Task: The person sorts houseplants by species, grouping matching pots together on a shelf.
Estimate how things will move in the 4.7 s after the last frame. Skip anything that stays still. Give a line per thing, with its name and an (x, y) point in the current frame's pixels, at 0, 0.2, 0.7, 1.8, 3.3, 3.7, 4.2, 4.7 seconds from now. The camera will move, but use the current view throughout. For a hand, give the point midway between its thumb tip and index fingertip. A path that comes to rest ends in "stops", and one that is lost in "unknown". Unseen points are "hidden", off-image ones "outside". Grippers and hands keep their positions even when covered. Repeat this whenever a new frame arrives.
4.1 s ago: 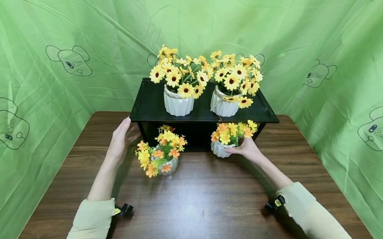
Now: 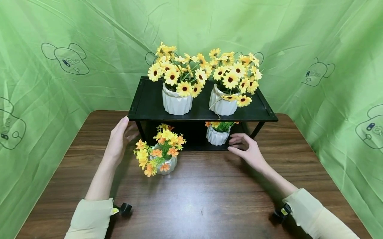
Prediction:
small white pot of yellow and orange flowers: (161, 152) (161, 152) (161, 152) (161, 152) (161, 152) (163, 149) (171, 141) (175, 136)
right hand: (230, 143) (225, 146) (210, 151) (178, 155) (163, 157) (167, 154) (174, 145) (178, 136)

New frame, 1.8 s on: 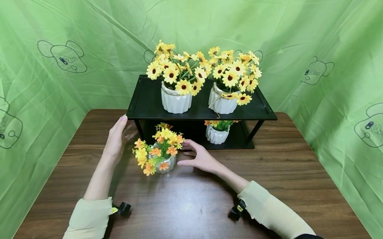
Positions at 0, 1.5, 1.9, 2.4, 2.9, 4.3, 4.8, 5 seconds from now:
small white pot of yellow and orange flowers: (160, 151) (160, 151) (162, 148) (171, 140) (174, 134) stops
right hand: (177, 153) (163, 156) (166, 153) (173, 144) (177, 135) (177, 131) (177, 129) (178, 127)

